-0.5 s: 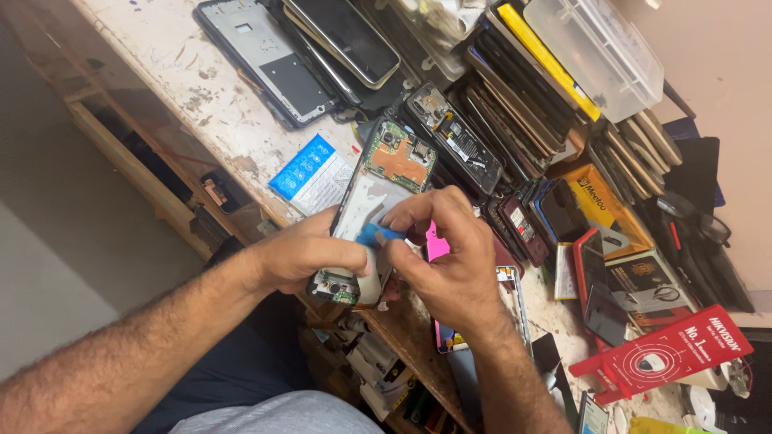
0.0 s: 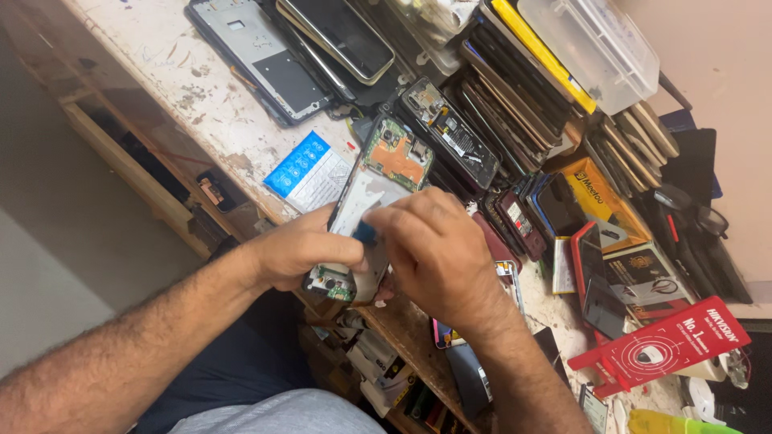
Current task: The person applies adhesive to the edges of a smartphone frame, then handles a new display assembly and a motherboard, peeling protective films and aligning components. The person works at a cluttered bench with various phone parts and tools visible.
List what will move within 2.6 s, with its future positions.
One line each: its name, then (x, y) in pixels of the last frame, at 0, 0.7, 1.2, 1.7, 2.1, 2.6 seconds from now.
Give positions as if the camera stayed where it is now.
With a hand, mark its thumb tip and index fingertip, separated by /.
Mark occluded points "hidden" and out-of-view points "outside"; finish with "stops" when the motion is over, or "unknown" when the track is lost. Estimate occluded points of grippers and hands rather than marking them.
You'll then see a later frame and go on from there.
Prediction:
blue adhesive strip: (365, 230) (363, 233) (378, 214) (369, 205) (376, 207) (377, 204)
razor blade: hidden hidden (413, 266) (409, 264) (425, 227) (358, 219)
left hand: (355, 260)/(397, 248) (358, 260)/(394, 242) (355, 261)/(413, 211) (349, 255)/(409, 209) (357, 253)/(408, 220) (359, 255)/(396, 242)
right hand: (383, 233)/(375, 218) (377, 229)/(385, 225) (417, 197)/(433, 176) (412, 278)/(420, 253) (427, 239)/(434, 225) (376, 230)/(376, 219)

